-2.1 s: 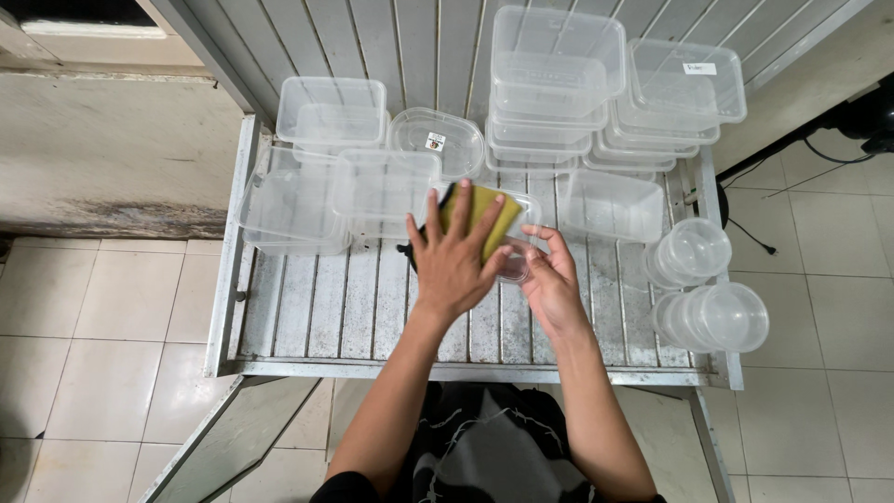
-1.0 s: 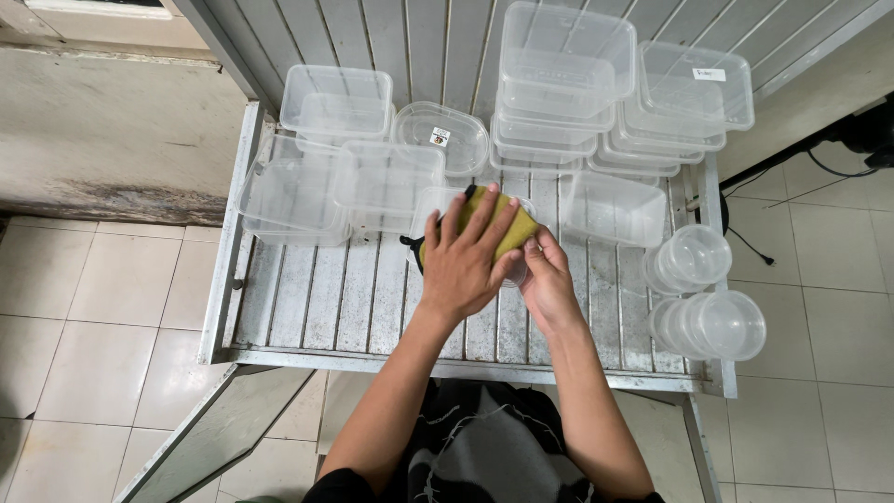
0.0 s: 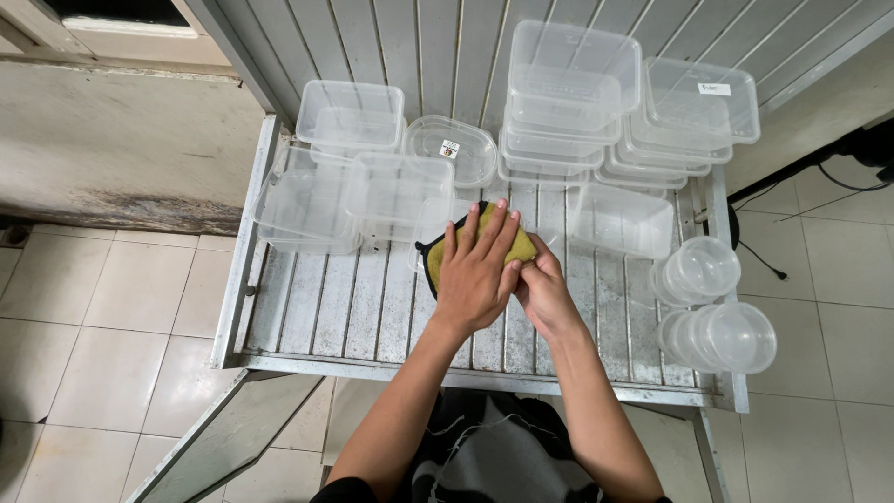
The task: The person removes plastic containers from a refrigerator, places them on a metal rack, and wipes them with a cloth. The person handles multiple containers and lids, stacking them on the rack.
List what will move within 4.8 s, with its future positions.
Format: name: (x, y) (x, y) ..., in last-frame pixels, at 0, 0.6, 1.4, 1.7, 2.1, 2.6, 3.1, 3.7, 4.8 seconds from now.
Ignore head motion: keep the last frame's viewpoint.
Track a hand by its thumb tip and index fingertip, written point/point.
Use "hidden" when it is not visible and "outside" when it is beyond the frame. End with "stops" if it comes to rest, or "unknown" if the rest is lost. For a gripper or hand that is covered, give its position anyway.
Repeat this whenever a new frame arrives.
yellow cloth with black trim: (475, 249) (429, 260) (430, 241) (487, 252) (454, 242) (456, 250) (466, 247) (446, 232) (448, 224)
clear rectangular plastic container: (482, 251) (493, 252) (480, 247) (486, 244) (500, 258) (496, 245) (491, 251) (503, 244) (505, 246)
clear rectangular plastic lid: (482, 247) (493, 248) (480, 242) (486, 240) (500, 254) (496, 240) (491, 247) (503, 240) (505, 242)
left hand: (518, 260)/(512, 212) (431, 231)/(421, 219) (459, 248)/(443, 212) (536, 268)/(527, 222) (491, 233)/(465, 185) (494, 261)/(478, 221) (512, 250)/(505, 196) (455, 246)/(428, 207) (469, 240)/(449, 198)
right hand: (518, 259)/(508, 229) (546, 244)/(532, 230) (539, 243)/(521, 232) (531, 255)/(529, 232) (552, 256)/(538, 246) (548, 252)/(539, 237) (542, 252)/(529, 242) (566, 238)/(548, 227) (562, 245)/(548, 232)

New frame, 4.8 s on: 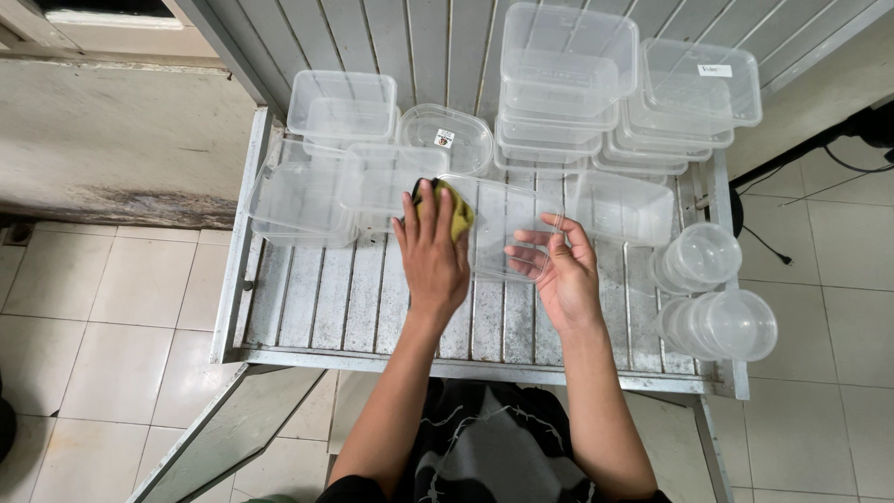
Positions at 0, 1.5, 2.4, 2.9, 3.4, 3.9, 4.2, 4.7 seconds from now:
yellow cloth with black trim: (441, 214) (482, 254) (485, 250) (445, 214) (475, 242) (444, 209) (430, 228) (450, 243)
clear rectangular plastic container: (500, 235) (474, 238) (480, 232) (500, 236) (482, 228) (499, 240) (502, 241) (512, 251)
clear rectangular plastic lid: (500, 231) (474, 234) (480, 228) (500, 232) (482, 224) (499, 235) (502, 238) (512, 251)
left hand: (463, 230)/(442, 187) (521, 263)/(510, 216) (522, 263)/(503, 214) (456, 227)/(427, 187) (510, 257)/(497, 217) (450, 221)/(431, 185) (430, 219)/(425, 207) (440, 231)/(452, 223)
right hand: (558, 232)/(544, 219) (530, 238)/(519, 227) (539, 234)/(528, 220) (555, 233)/(543, 221) (539, 231)/(529, 216) (554, 236)/(541, 224) (555, 240)/(550, 227) (569, 246)/(557, 233)

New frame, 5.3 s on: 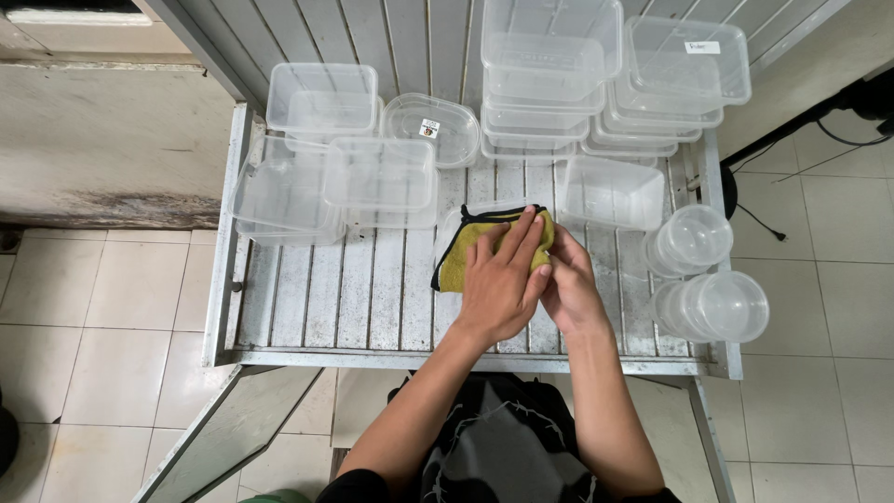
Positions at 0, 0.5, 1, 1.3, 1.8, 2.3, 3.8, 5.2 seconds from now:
yellow cloth with black trim: (487, 249) (469, 222) (472, 219) (454, 229) (436, 245) (440, 250) (578, 325) (473, 317)
clear rectangular plastic container: (506, 247) (517, 245) (495, 237) (501, 248) (496, 262) (472, 241) (571, 281) (507, 265)
clear rectangular plastic lid: (506, 247) (518, 245) (499, 237) (506, 248) (503, 262) (485, 243) (618, 260) (585, 278)
left hand: (547, 270)/(536, 219) (493, 233)/(480, 199) (529, 238)/(513, 185) (484, 219)/(473, 193) (444, 225)/(442, 227) (492, 267)/(483, 227) (583, 288)/(579, 300) (481, 289)/(469, 286)
right hand: (539, 249)/(535, 217) (558, 254)/(559, 214) (521, 243)/(516, 203) (544, 253)/(533, 218) (536, 253)/(534, 242) (501, 260)/(512, 241) (637, 307)/(642, 267) (594, 322)/(619, 294)

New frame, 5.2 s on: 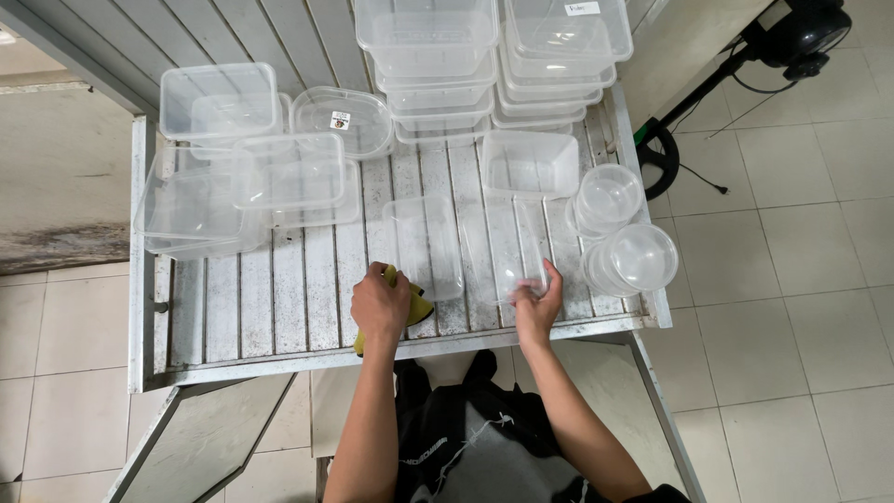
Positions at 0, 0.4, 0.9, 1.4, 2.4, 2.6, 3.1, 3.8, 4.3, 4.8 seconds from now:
yellow cloth with black trim: (397, 303) (407, 306) (406, 306) (404, 302) (338, 221) (348, 222) (361, 204) (395, 233) (398, 239) (387, 239)
clear rectangular plastic container: (423, 247) (437, 254) (433, 249) (431, 250) (385, 230) (399, 232) (411, 223) (417, 227) (410, 228) (410, 231)
left hand: (399, 274)/(389, 273) (414, 278)/(402, 275) (408, 278)/(397, 276) (403, 275)/(392, 274) (340, 216)/(334, 210) (348, 223)/(346, 213) (367, 206)/(358, 202) (419, 233)/(409, 240) (439, 226)/(436, 228) (407, 242)/(399, 236)
right hand: (522, 291)/(542, 261) (518, 283)/(545, 262) (476, 285)/(484, 256) (484, 280)/(487, 255) (433, 247)/(467, 225) (431, 220)/(442, 194) (450, 222)/(456, 214) (458, 207)/(454, 194) (452, 203)/(445, 194) (451, 203)/(445, 194)

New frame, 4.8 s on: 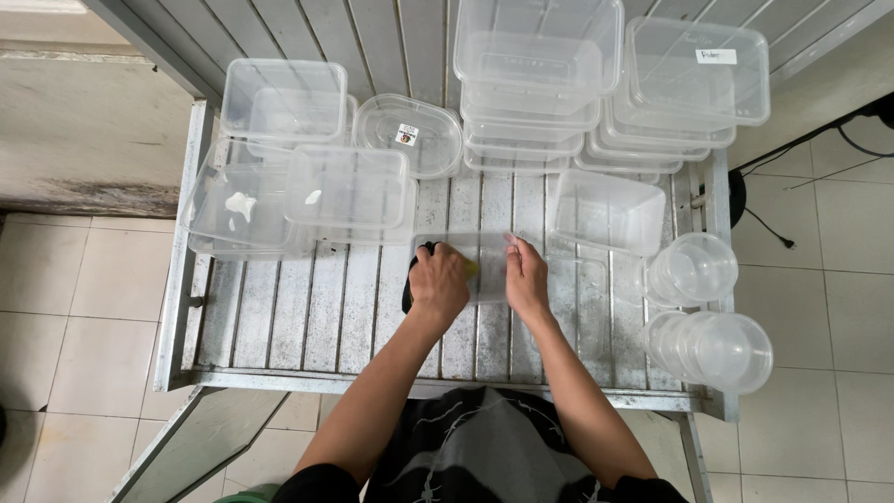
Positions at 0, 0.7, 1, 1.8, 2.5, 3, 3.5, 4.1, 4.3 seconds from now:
yellow cloth with black trim: (436, 272) (474, 241) (460, 237) (451, 232) (463, 239) (451, 248) (454, 244) (468, 256) (467, 262)
clear rectangular plastic container: (461, 267) (474, 251) (470, 248) (469, 247) (473, 249) (471, 246) (471, 249) stops
left hand: (456, 280)/(448, 271) (491, 267)/(493, 244) (486, 262)/(479, 222) (476, 262)/(463, 225) (484, 273)/(482, 250) (499, 281)/(481, 258) (483, 270)/(478, 253) (495, 268)/(495, 266) (494, 283)/(489, 264)
right hand: (512, 246)/(506, 233) (531, 235)/(522, 218) (523, 231)/(518, 212) (522, 238)/(515, 218) (531, 234)/(518, 220) stops

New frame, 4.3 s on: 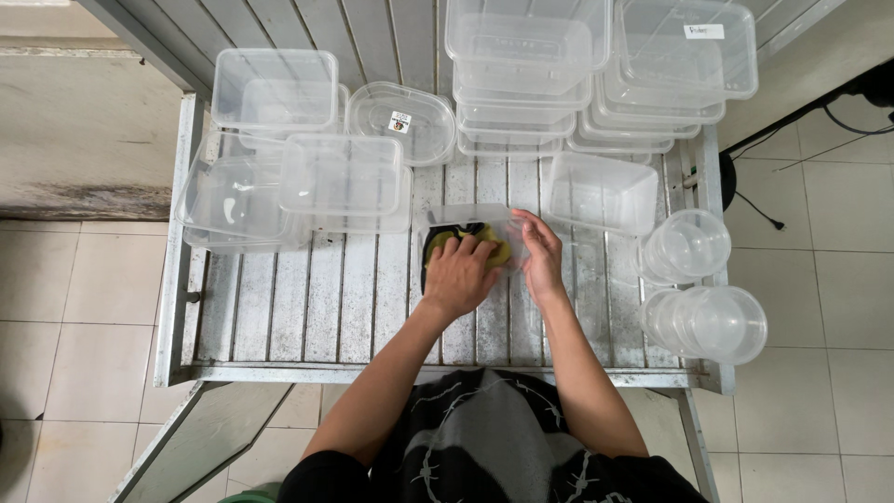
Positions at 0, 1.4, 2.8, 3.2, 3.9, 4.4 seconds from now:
yellow cloth with black trim: (464, 250) (457, 241) (445, 229) (464, 242) (452, 239) (472, 235)
clear rectangular plastic container: (472, 242) (468, 227) (465, 221) (463, 230) stops
left hand: (492, 270)/(486, 252) (491, 261)/(489, 238) (467, 262)/(459, 230) (490, 258)/(490, 245) (486, 246)/(479, 244) (490, 216)/(494, 224)
right hand: (527, 220)/(513, 209) (514, 221)/(515, 199) stops

